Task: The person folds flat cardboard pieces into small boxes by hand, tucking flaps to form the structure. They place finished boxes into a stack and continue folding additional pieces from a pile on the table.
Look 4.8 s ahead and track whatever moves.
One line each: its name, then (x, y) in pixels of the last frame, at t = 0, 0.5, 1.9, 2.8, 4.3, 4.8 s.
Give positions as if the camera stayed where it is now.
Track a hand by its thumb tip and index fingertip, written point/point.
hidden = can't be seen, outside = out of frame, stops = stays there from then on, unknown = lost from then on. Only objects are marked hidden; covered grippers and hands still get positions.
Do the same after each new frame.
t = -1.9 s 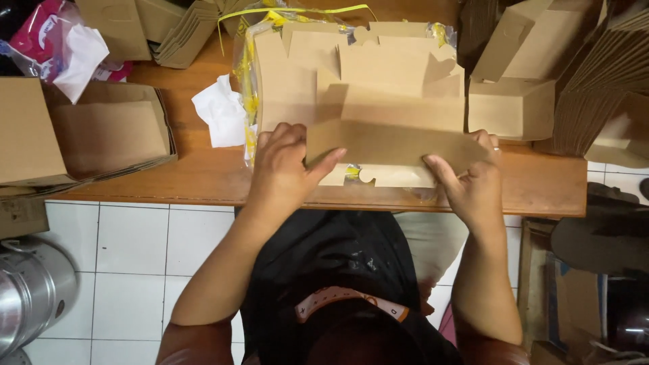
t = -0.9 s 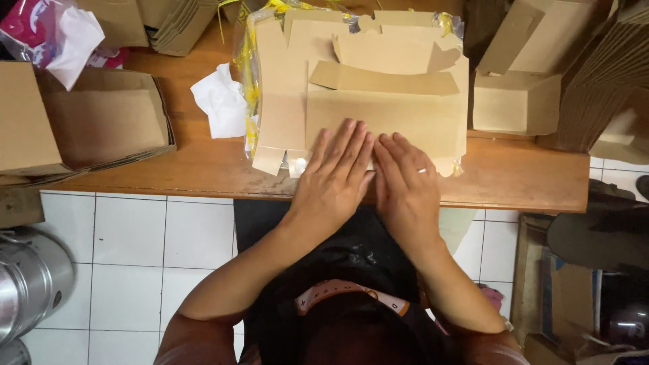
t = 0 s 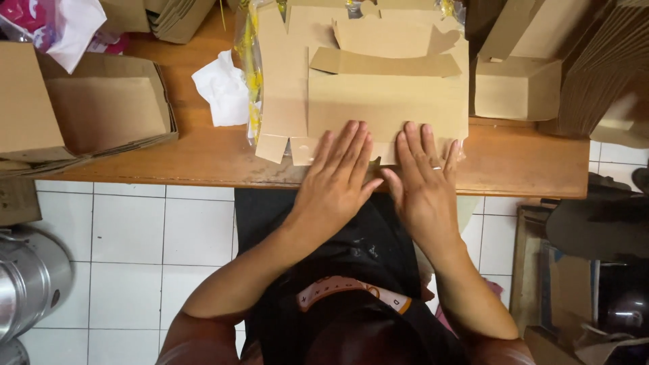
brown cardboard box blank: (387, 96) (389, 93) (382, 113) (378, 141) (377, 85) (375, 84)
left hand: (386, 179)/(375, 136) (370, 158)/(366, 131) (311, 136)/(326, 109) (313, 166)/(337, 139) (363, 157)/(368, 127) (349, 164)/(342, 136)
right hand: (380, 170)/(397, 135) (454, 147)/(469, 122) (428, 158)/(440, 141) (425, 170)/(416, 144) (364, 154)/(378, 127) (406, 157)/(435, 124)

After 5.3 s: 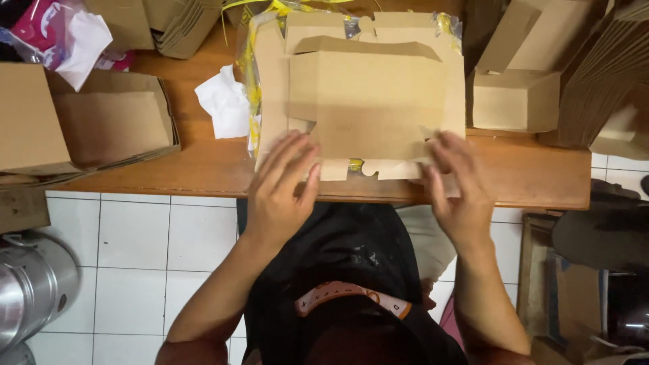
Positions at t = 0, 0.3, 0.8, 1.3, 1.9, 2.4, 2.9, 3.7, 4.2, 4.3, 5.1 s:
brown cardboard box blank: (370, 101) (367, 102) (376, 105) (406, 130) (362, 127) (361, 106) (377, 120) (358, 96) (373, 85) (373, 85) (378, 74)
left hand: (318, 165)/(318, 148) (309, 160)/(298, 129) (326, 168)/(324, 151) (305, 187)/(294, 150) (330, 208)/(273, 127) (298, 169)/(246, 115) (292, 143)/(276, 85) (336, 181)/(349, 170) (333, 168)/(344, 162) (329, 167)/(337, 160) (343, 126)/(331, 100)
right hand: (429, 166)/(434, 145) (430, 152)/(449, 118) (422, 159)/(440, 149) (455, 157)/(444, 162) (380, 197)/(372, 196) (452, 148)/(472, 121) (431, 154)/(445, 134) (389, 181)/(383, 166) (404, 181)/(399, 159) (403, 177)/(397, 155) (399, 130)/(430, 101)

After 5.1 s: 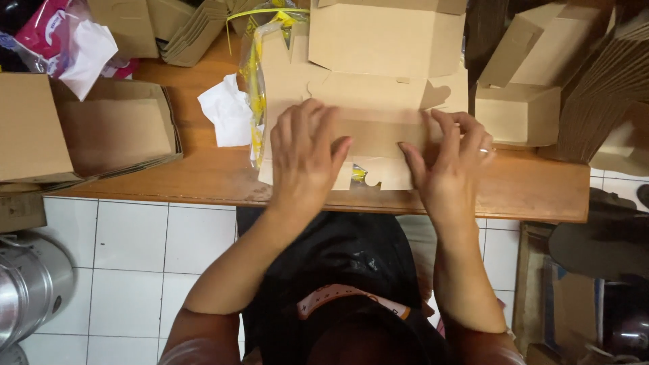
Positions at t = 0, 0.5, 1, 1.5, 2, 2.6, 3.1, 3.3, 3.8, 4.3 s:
brown cardboard box blank: (383, 86) (381, 86) (380, 86) (386, 84) (394, 91) (387, 103) (391, 109) (384, 105) (416, 100) (391, 93)
left hand: (347, 137)/(336, 111) (374, 180)/(375, 142) (348, 172)/(350, 157) (336, 159)/(311, 124) (359, 170)/(354, 141) (343, 177)/(328, 136) (338, 184)/(334, 145) (326, 182)/(310, 139) (366, 163)/(352, 106) (406, 169)/(400, 133)
right hand: (402, 141)/(434, 114) (379, 174)/(404, 134) (426, 175)/(448, 144) (440, 160)/(463, 132) (412, 171)/(448, 138) (416, 175)/(467, 147) (436, 189)/(456, 177) (434, 184)/(445, 165) (436, 182)/(441, 173) (409, 187)/(398, 175)

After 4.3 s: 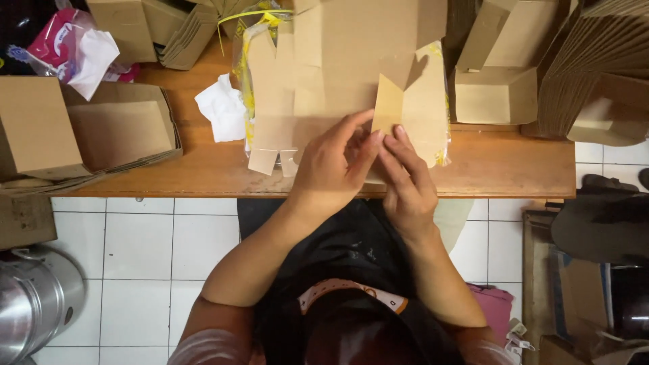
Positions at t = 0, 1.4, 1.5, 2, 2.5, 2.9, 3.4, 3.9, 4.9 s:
brown cardboard box blank: (365, 71) (361, 80) (365, 85) (348, 92) (323, 115) (322, 119) (437, 123) (399, 90) (386, 86)
left hand: (384, 140)/(378, 109) (375, 157)/(372, 156) (385, 164)/(378, 161) (381, 175)/(372, 176) (365, 167)/(356, 174) (370, 163)/(363, 169) (421, 193)/(403, 172) (400, 160)/(402, 154) (383, 171)/(384, 155)
right hand: (389, 158)/(378, 147) (415, 191)/(411, 157) (406, 198)/(409, 156) (408, 190)/(412, 184) (383, 171)/(396, 164) (408, 162)/(415, 160) (470, 141)/(454, 123) (417, 152)/(416, 146) (409, 167)/(423, 133)

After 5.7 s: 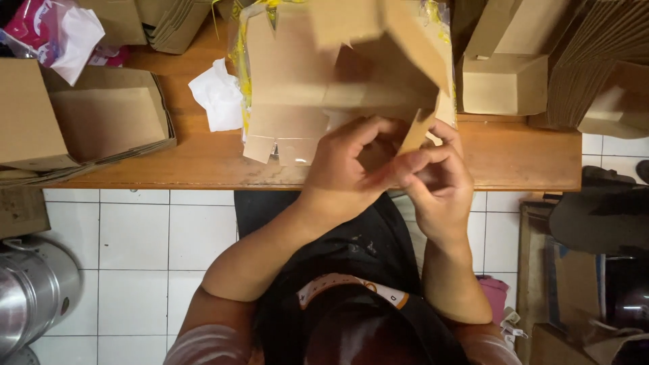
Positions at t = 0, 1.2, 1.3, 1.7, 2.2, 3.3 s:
brown cardboard box blank: (390, 71) (347, 107) (345, 108) (358, 82) (403, 78) (392, 84)
left hand: (424, 159)/(406, 131) (390, 155)/(368, 159) (377, 154)/(365, 161) (390, 133)/(376, 120) (409, 137)/(402, 120) (388, 145)/(382, 139)
right hand: (403, 173)/(418, 167) (410, 152)/(437, 156) (407, 158)/(434, 157) (398, 158)/(402, 150) (424, 127)/(430, 125) (406, 145)/(399, 155)

